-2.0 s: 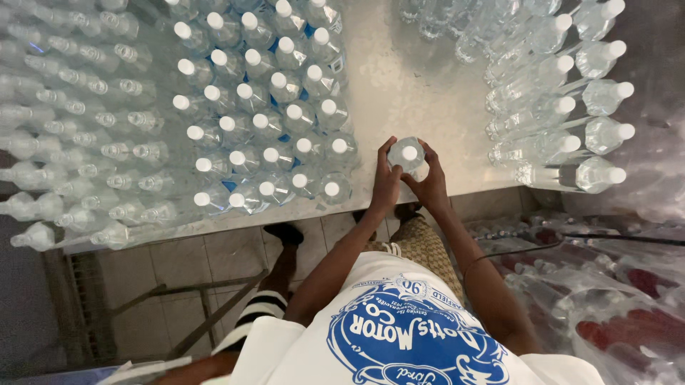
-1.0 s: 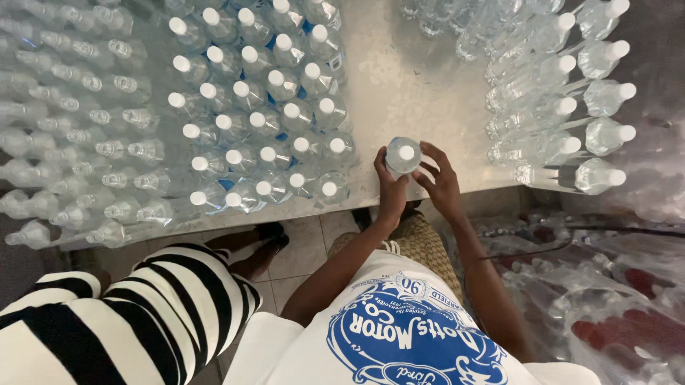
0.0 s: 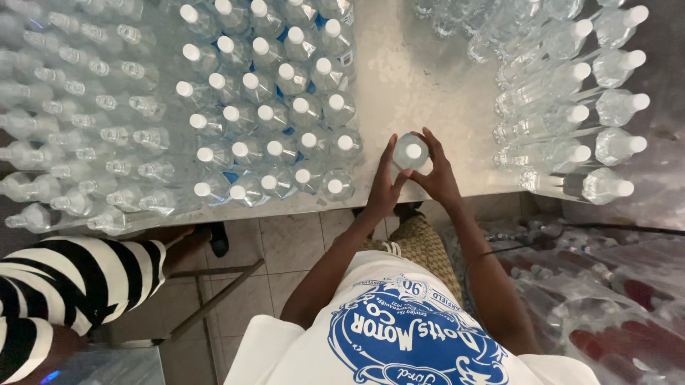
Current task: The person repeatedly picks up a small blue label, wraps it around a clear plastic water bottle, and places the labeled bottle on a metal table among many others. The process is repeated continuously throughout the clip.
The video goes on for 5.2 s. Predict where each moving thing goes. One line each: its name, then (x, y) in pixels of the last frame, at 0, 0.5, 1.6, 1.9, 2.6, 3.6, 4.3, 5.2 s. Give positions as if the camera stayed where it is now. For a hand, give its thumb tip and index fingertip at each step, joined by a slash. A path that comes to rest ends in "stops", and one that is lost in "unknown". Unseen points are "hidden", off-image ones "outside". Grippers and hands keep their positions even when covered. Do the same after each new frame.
clear water bottle with white cap: (410, 154) (410, 155) (410, 155) (411, 155) (410, 155) (364, 176) stops
left hand: (411, 169)/(393, 137) (411, 170)/(395, 135) (413, 179)/(393, 139) (405, 169)/(394, 141) (390, 152)/(395, 143) (356, 197)/(359, 189) (385, 207)/(390, 202) (471, 146)/(446, 88)
right hand: (401, 173)/(428, 128) (399, 172)/(423, 133) (397, 176)/(426, 133) (396, 173)/(423, 134) (408, 171)/(424, 135) (360, 183)/(372, 164) (438, 79)/(440, 52) (511, 122)/(488, 113)

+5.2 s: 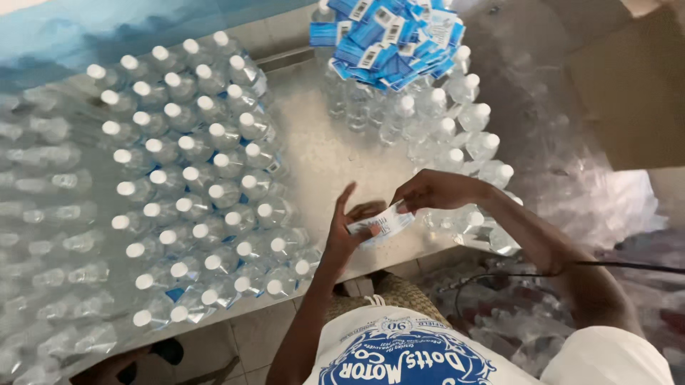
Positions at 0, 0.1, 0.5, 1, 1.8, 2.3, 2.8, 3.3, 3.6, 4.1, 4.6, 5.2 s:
clear water bottle with white cap: (447, 222) (447, 222) (447, 223) (364, 226) (351, 211) stops
blue and white label sleeve: (381, 224) (388, 232) (369, 253) (348, 274) (341, 246) (361, 251) (355, 236) (366, 229) (352, 235) (351, 242) (353, 245) (348, 212)
left hand: (379, 231)/(351, 184) (388, 236)/(382, 210) (363, 252)/(365, 239) (346, 264)/(343, 261) (352, 239)/(341, 235) (357, 245)/(352, 232) (347, 228)/(342, 221) (362, 236)/(350, 215) (354, 233)/(345, 225) (358, 236)/(344, 232) (349, 232)/(344, 229) (348, 205)/(346, 203)
right hand: (401, 211)/(383, 204) (404, 222)/(393, 213) (458, 220)/(473, 210) (369, 222)/(380, 212) (358, 245)/(354, 228) (364, 241)/(359, 218) (359, 221)/(356, 211) (364, 236)/(363, 200) (367, 213)/(364, 197) (359, 246)/(355, 218) (356, 245)/(355, 221) (362, 212)/(357, 198)

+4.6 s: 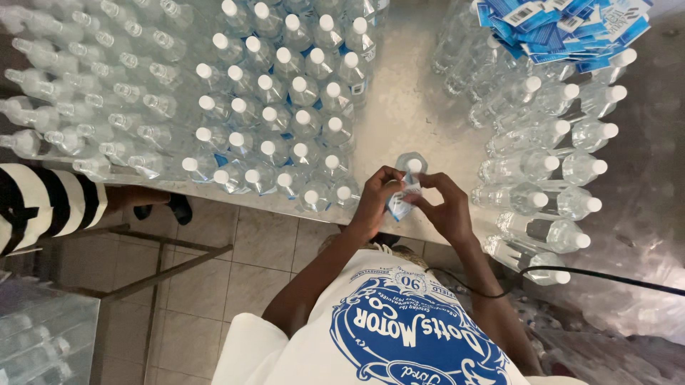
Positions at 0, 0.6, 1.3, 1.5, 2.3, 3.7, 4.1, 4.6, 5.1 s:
blue and white label sleeve: (402, 198) (413, 165) (414, 168) (414, 168) (413, 175) (413, 178) (414, 175) (414, 176) (409, 177)
left hand: (404, 185)/(400, 180) (416, 159)/(415, 156) (408, 173)/(403, 145) (408, 175)/(405, 146) (406, 176)/(400, 145) (400, 175)/(393, 153) (411, 179)/(395, 149) (409, 177)/(396, 152) (415, 188)/(397, 151)
right hand: (407, 198)/(418, 177) (428, 172)/(432, 156) (404, 182)/(439, 155) (403, 186)/(442, 157) (402, 183)/(433, 158) (400, 186)/(438, 159) (402, 187)/(434, 160) (404, 187)/(429, 153) (408, 188)/(425, 157)

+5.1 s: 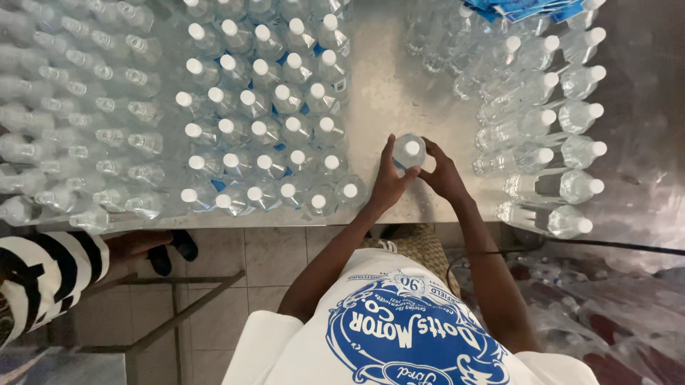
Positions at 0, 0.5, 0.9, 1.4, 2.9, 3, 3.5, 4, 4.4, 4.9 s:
clear water bottle with white cap: (409, 153) (409, 152) (410, 151) (410, 152) (409, 151) (409, 151) (408, 152) (403, 155) (369, 148) (358, 141)
blue and white label sleeve: (410, 159) (408, 157) (411, 157) (411, 158) (410, 157) (411, 157) (409, 158) (399, 165) (368, 155) (358, 146)
left hand: (418, 169)/(393, 136) (422, 169)/(392, 135) (419, 165)/(391, 136) (418, 165)/(391, 136) (420, 164)/(391, 136) (420, 164)/(391, 137) (420, 164)/(389, 137) (413, 174)/(378, 160) (393, 173)/(384, 159) (401, 176)/(393, 162)
right hand: (411, 170)/(421, 136) (405, 172)/(418, 132) (406, 170)/(417, 131) (406, 169)/(416, 131) (406, 168)/(416, 131) (406, 168)/(416, 132) (407, 168)/(418, 136) (406, 167)/(406, 135) (366, 153)/(365, 136) (461, 75)/(473, 57)

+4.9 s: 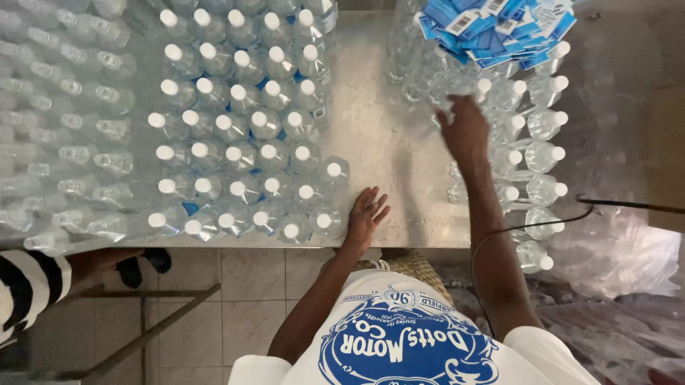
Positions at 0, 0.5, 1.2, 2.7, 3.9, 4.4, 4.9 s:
clear water bottle with white cap: (471, 96) (433, 132) (415, 161) stops
left hand: (378, 204)/(371, 188) (400, 205)/(403, 191) (391, 215)/(400, 209) (397, 178)/(392, 163) (406, 191)/(397, 158) (398, 188)/(397, 176) (407, 190)/(402, 179)
right hand: (436, 112)/(448, 96) (441, 127)/(456, 119) (417, 44)/(431, 12) (425, 178)/(423, 176) (417, 188)/(426, 190) (415, 186)/(415, 186) (418, 194)/(419, 193)

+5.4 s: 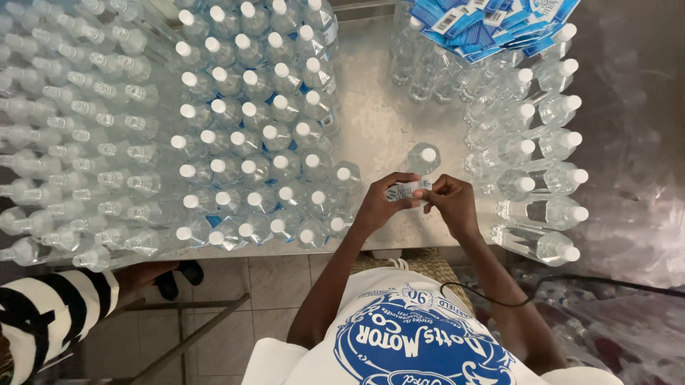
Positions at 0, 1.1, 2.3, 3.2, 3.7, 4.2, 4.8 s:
blue and white label sleeve: (408, 192) (407, 199) (410, 180) (433, 166) (428, 157) (432, 160) (431, 163)
left hand: (422, 204)/(418, 176) (410, 195)/(409, 182) (394, 177)/(398, 162) (428, 156)/(422, 136) (421, 147)/(420, 135) (421, 144)/(426, 133) (419, 145)/(426, 136)
right hand: (419, 192)/(428, 194) (419, 198)/(431, 195) (412, 210)/(428, 200) (451, 157)/(450, 144) (451, 144)/(447, 138) (419, 173)/(445, 147) (414, 176)/(452, 146)

